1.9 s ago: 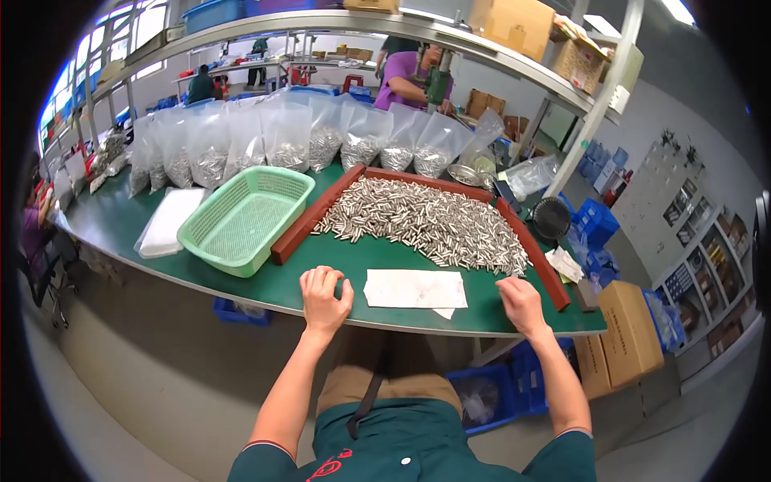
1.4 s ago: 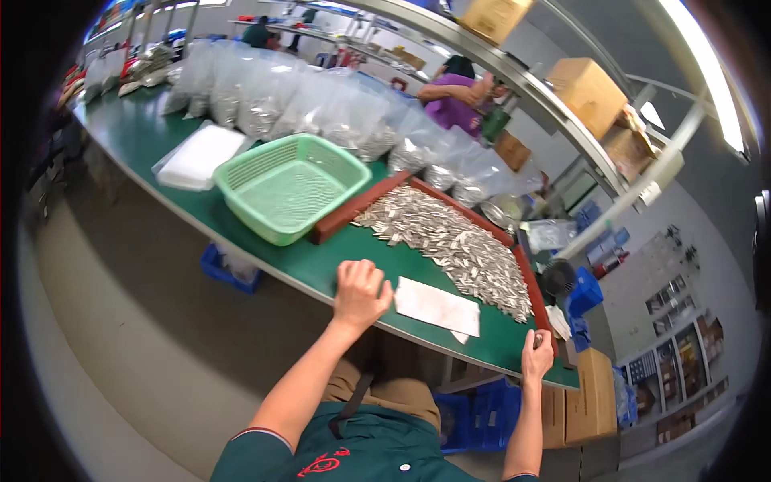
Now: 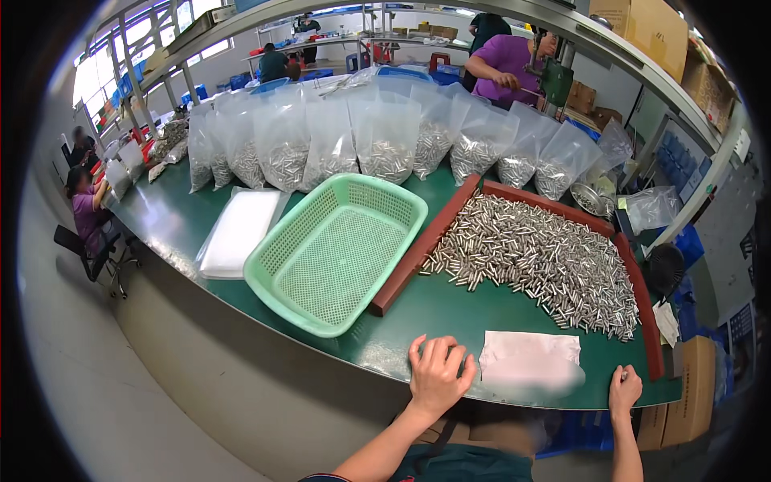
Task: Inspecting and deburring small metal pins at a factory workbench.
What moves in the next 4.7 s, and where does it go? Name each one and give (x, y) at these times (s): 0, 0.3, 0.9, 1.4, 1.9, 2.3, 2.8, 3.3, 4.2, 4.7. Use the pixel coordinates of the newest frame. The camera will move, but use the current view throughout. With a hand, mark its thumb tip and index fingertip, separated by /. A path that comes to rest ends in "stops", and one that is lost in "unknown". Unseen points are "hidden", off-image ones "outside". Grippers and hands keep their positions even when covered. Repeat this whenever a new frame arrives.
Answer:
deburring blade with tape-wrapped handle: (624, 375) (623, 377) (618, 382) (603, 353) (595, 361) (590, 358) (585, 359) stops
left hand: (464, 358)/(459, 352) (456, 362)/(454, 353) (443, 366)/(446, 357) (495, 376)/(506, 357) (516, 386)/(523, 357) (540, 401)/(544, 357) (534, 403)/(531, 350) (475, 352)/(468, 310) (440, 320)/(441, 324) (503, 295)/(519, 260)
right hand: (620, 367)/(622, 379) (621, 369)/(622, 381) (615, 374)/(616, 384) (621, 344)/(607, 372) (609, 352)/(601, 376) (604, 344)/(590, 370) (592, 348)/(580, 370) (594, 351)/(586, 371) (598, 341)/(586, 365) (590, 341)/(581, 363)

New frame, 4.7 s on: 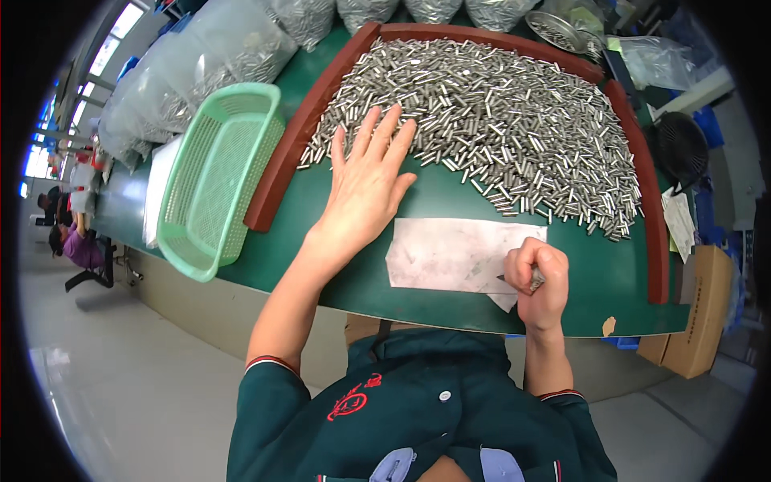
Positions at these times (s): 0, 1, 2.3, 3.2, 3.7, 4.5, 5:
deburring blade with tape-wrapped handle: (520, 281) (524, 281) (535, 291) (569, 285) hidden (710, 232) (694, 265)
left hand: (403, 176)/(412, 124) (471, 157)/(471, 109) (406, 267)/(415, 243) (410, 175)/(406, 109) (368, 128)/(354, 87) (351, 127)/(349, 96) (360, 128)/(358, 97)
right hand: (537, 252)/(524, 281) (539, 249)/(526, 281) (569, 280)/(545, 301) (589, 271)/(560, 284) unknown

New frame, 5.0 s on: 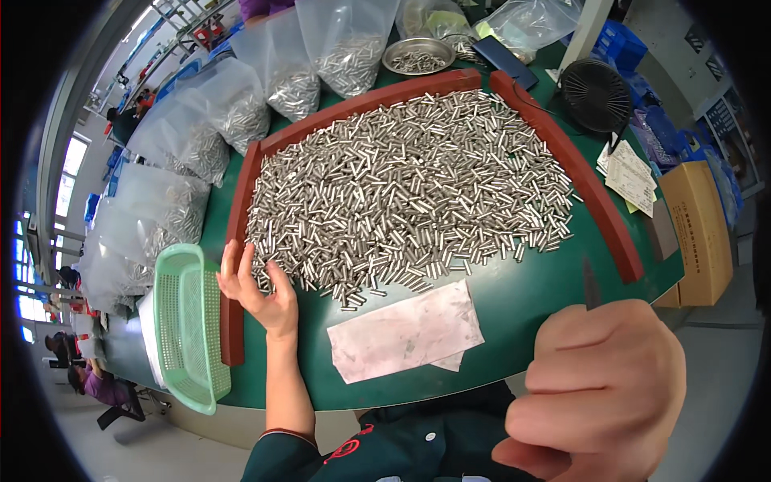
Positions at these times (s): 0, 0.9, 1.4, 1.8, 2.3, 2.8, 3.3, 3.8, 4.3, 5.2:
deburring blade with tape-wrapped handle: (595, 313) (585, 339) (586, 341) (584, 344) (584, 343) (533, 304) (478, 266) (416, 319) (413, 322) (411, 324)
right hand: outside/(550, 462) (536, 481)/(544, 466) outside/(547, 471) outside/(541, 471) (540, 481)/(541, 469) (518, 472)/(510, 445) (448, 307)/(447, 244) (422, 265)/(444, 310) (412, 276)/(409, 320) (403, 301)/(409, 329)

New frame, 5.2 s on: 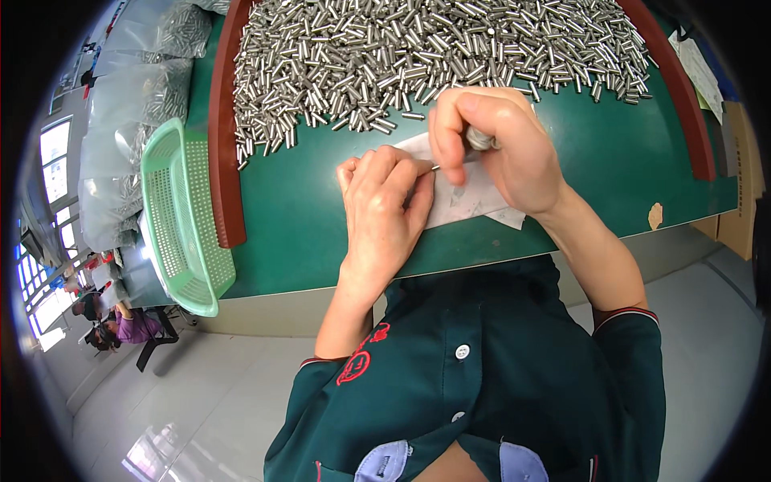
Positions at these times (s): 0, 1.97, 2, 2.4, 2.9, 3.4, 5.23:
deburring blade with tape-wrapped handle: (475, 145) (497, 125) (494, 123) (494, 127) (496, 129) (490, 139) (496, 134)
left hand: (419, 180)/(418, 173) (284, 356)/(287, 351) (286, 354)/(288, 349) (318, 343)/(326, 334) (308, 336)/(308, 328) (297, 328)/(296, 311) (293, 312)/(295, 297)
right hand: (463, 105)/(471, 154) (505, 53)/(534, 102) (506, 51)/(536, 102) (505, 59)/(538, 113) (514, 57)/(538, 116) (516, 71)/(535, 129) (519, 66)/(545, 123)

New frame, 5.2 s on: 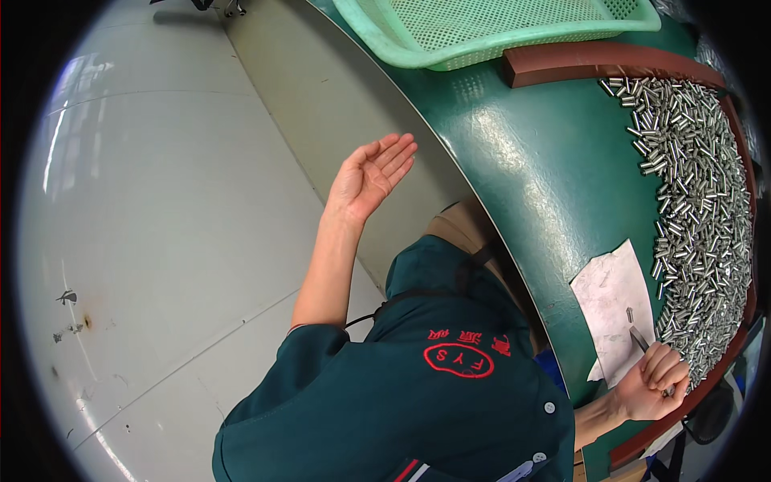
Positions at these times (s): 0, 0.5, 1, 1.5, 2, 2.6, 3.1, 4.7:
deburring blade with tape-wrapped handle: (649, 354) (650, 358) (653, 365) (656, 364) (658, 366) (665, 364) (659, 360) (659, 360)
left hand: (375, 145)/(394, 138) (367, 146)/(380, 143) (578, 231)/(597, 234) (619, 306)/(628, 308) (619, 298)/(626, 300) (626, 299)/(632, 301) (626, 299)/(631, 302) (666, 250)/(659, 260)
right hand: (686, 375)/(660, 391) (686, 376)/(661, 391) (675, 375)/(649, 375) (677, 358)/(652, 362) (679, 360)/(655, 370) (692, 364)/(665, 373) (685, 359)/(658, 369) (684, 363)/(658, 372)

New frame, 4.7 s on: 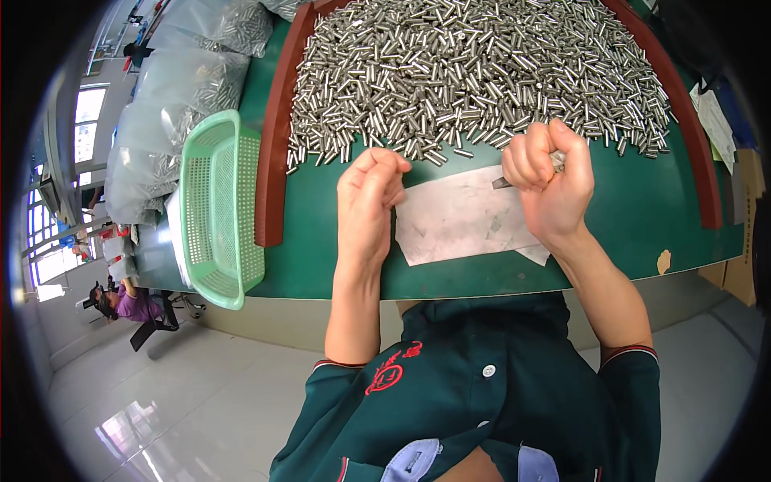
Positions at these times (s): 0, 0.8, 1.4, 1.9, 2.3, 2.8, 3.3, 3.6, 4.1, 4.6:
small metal pin: hidden hidden hidden (443, 158) (449, 171) (458, 175) (478, 191) stops
left hand: (393, 161)/(406, 168) (425, 168)/(428, 171) (411, 160)/(436, 168) (431, 163)/(433, 156) (445, 174)/(451, 172) (455, 185)/(458, 179) (471, 197)/(463, 195) stops

